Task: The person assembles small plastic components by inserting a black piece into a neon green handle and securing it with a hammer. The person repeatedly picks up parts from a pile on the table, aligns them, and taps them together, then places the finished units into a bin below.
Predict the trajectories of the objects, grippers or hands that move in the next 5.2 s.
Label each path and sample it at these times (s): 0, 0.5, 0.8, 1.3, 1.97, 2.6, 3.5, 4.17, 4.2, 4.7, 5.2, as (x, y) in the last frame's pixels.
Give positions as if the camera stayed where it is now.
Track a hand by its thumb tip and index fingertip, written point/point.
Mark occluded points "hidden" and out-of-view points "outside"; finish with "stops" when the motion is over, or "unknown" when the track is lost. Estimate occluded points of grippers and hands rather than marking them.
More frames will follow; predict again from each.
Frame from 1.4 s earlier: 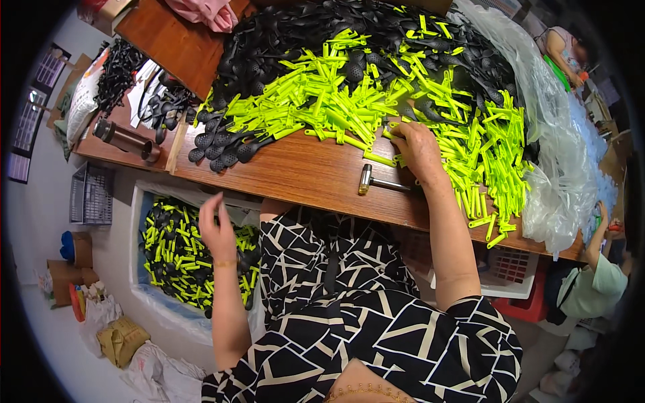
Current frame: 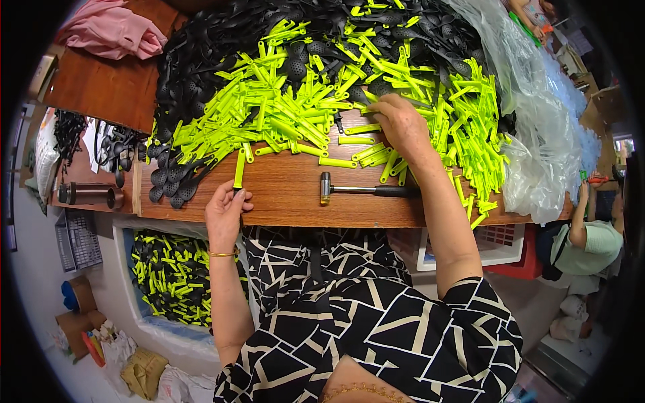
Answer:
black utensil with green handle: (238, 186) (254, 194) (281, 204) (271, 205) (276, 225) (277, 228) hidden hidden hidden hidden hidden
neon green handle cover: hidden hidden (360, 104) (307, 185) (279, 210) (280, 211) hidden hidden hidden hidden hidden
black utensil with green handle: hidden hidden hidden hidden hidden hidden (196, 179) (201, 173) (202, 171) (273, 209) (293, 221)
neon green handle cover: hidden hidden hidden hidden hidden hidden (364, 156) (370, 180) (370, 181) (295, 199) (298, 203)
left hand: (242, 189)/(242, 184) (258, 198)/(259, 189) (281, 206)/(283, 196) (279, 211)/(274, 192) (285, 224)/(286, 213) (282, 231)/(284, 222) (255, 291)/(251, 290) (221, 170)/(215, 159) (223, 169)/(217, 158) (280, 212)/(282, 202) (297, 223)/(300, 211)
right hand: (376, 116)/(375, 109) (364, 108)/(366, 106) (351, 104)/(354, 99) (309, 195)/(305, 181) (286, 215)/(271, 200) (275, 223)/(272, 210) (366, 151)/(362, 148) (373, 178)/(379, 157) (373, 182)/(378, 159) (300, 198)/(302, 175) (301, 205)/(300, 184)

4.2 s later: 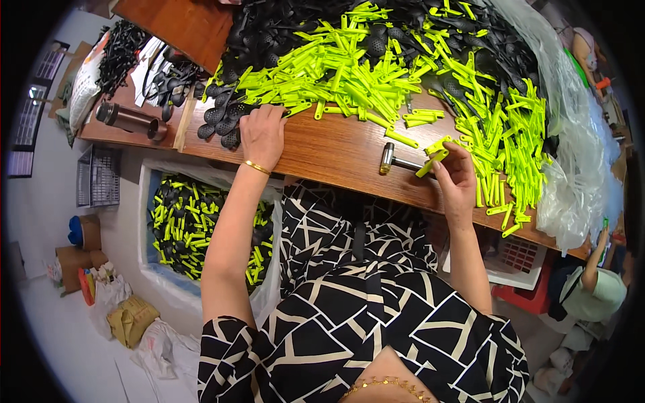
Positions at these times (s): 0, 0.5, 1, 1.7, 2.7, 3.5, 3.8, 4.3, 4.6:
black utensil with green handle: (264, 118) (334, 167) (352, 181) (353, 195) (261, 243) (263, 234) (262, 235) hidden hidden
neon green handle cover: (430, 163) (364, 157) (363, 164) (359, 181) hidden hidden hidden hidden hidden
left hand: (286, 121)/(283, 109) (340, 171)/(343, 163) (355, 185)/(358, 176) (351, 200)/(353, 196) (270, 245)/(267, 242) (271, 236)/(268, 232) (268, 236)/(265, 231) (223, 170)/(220, 161) (259, 118)/(255, 105)
right hand: (433, 164)/(442, 145) (369, 157)/(375, 136) (366, 166)/(369, 146) (350, 193)/(346, 183) (455, 152)/(453, 143) (463, 151)/(470, 142) (479, 152)/(482, 142) (472, 143)/(465, 136) (480, 130)/(480, 115)

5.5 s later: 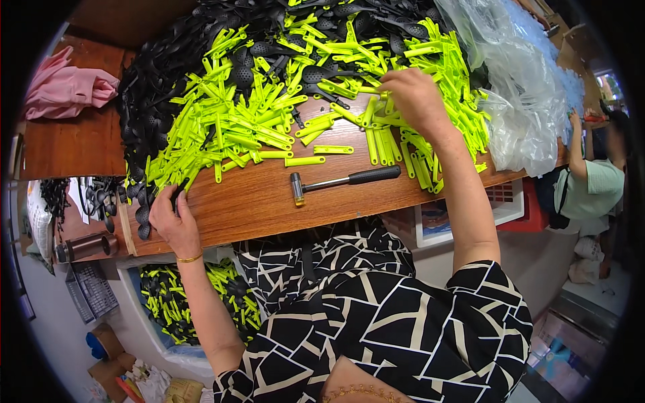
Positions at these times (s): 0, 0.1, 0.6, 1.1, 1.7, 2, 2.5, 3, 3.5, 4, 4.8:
black slotted spoon with green handle: (176, 193) (185, 198) (244, 202) (268, 200) (280, 208) (285, 213) (276, 228) (243, 289) hidden hidden hidden
neon green handle cover: hidden (363, 107) (303, 142) (284, 169) (276, 192) (278, 197) (277, 214) hidden hidden hidden hidden
black slotted spoon with green handle: hidden hidden (175, 217) (175, 217) (175, 217) (175, 217) (175, 217) (175, 217) (172, 216) (179, 213) (261, 208)
left hand: (181, 194)/(174, 186) (190, 196)/(182, 187) (243, 207)/(240, 200) (269, 206)/(269, 194) (283, 212)/(283, 198) (283, 216)/(287, 207) (276, 235)/(274, 225) (255, 292)/(252, 289) (178, 203)/(171, 199) (182, 207)/(175, 204) (266, 204)/(268, 192)
right hand: (394, 94)/(383, 88) (380, 106)/(369, 105) (303, 152)/(304, 140) (278, 177)/(275, 162) (276, 196)/(267, 180) (276, 203)/(261, 176) (273, 230)/(265, 219) (334, 147)/(334, 141) (351, 138)/(343, 121) (311, 155)/(307, 146) (341, 126)/(345, 104)

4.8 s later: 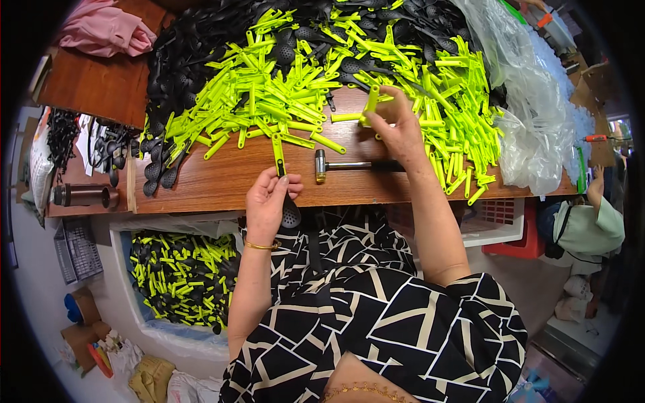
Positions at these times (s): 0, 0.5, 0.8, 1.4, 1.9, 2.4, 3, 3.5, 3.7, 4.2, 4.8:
right hand: (370, 115)/(377, 96) (396, 110)/(393, 92) (399, 113)/(400, 101) (404, 97)/(405, 85) (397, 98)/(394, 92) (381, 88)/(378, 82) (408, 105)/(407, 102) (415, 88)/(413, 73) (429, 73)/(427, 57) (417, 80)/(416, 69) (408, 78)/(411, 62)

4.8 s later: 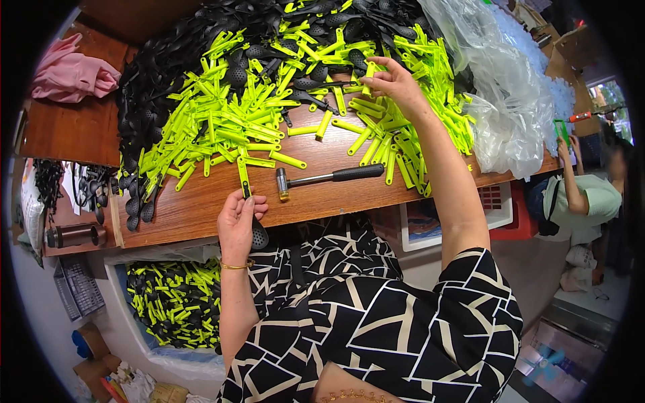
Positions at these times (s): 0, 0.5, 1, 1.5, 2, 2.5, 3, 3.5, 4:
black slotted spoon with green handle: (248, 198) (250, 198) (250, 199) (249, 199) (249, 195) (271, 192) (283, 198) (276, 196) (277, 207)
neon green handle cover: hidden hidden hidden hidden (341, 102) (281, 174) (285, 189) (281, 189) (278, 200)
left hand: (250, 198)/(253, 188) (252, 198)/(254, 189) (252, 199)/(255, 190) (252, 201)/(255, 191) (252, 198)/(255, 187) (275, 195)/(279, 182) (284, 198)/(287, 192) (276, 201)/(279, 189) (275, 211)/(279, 202)
right hand: (364, 80)/(366, 63) (375, 87)/(364, 69) (402, 62)/(392, 48) (347, 60)/(348, 56) (332, 95)/(333, 88) (296, 167)/(291, 159) (293, 184)/(285, 178) (295, 186)/(288, 179) (290, 208)/(291, 194)

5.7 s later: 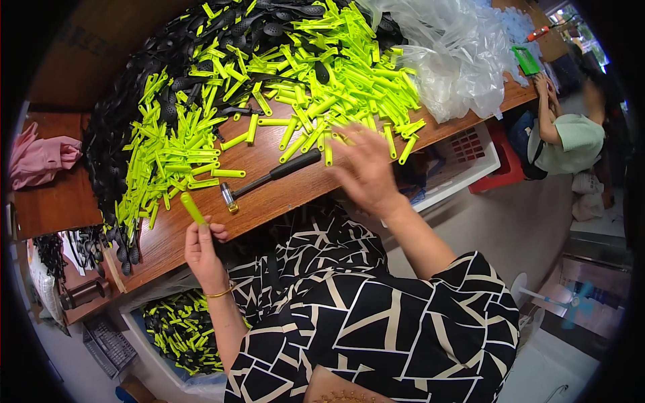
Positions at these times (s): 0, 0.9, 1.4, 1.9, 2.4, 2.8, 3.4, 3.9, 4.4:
small hammer with black grip: (270, 176) (270, 176) (270, 176) (271, 176) (221, 212) (227, 213) (254, 168) stops
black slotted spoon with green handle: (203, 224) (215, 224) (231, 230) (230, 247) (227, 244) (227, 243) hidden hidden hidden
neon green handle cover: (192, 209) (208, 207) (234, 213) (221, 230) (216, 227) (216, 226) hidden hidden hidden
left hand: (202, 225)/(209, 219) (214, 224)/(221, 217) (232, 237)/(231, 228) (227, 246)/(233, 242) (230, 245)/(237, 241) (230, 244)/(238, 241) (190, 307)/(176, 305) (151, 238)/(141, 232) (155, 226)/(148, 221)
right hand: (329, 171)/(329, 142) (334, 112)/(330, 75) (225, 234)/(216, 232) (285, 174)/(275, 165) (242, 205)/(217, 210) (241, 206)/(224, 211) (244, 161)/(240, 155) (235, 136)/(231, 131) (219, 152)/(217, 147)

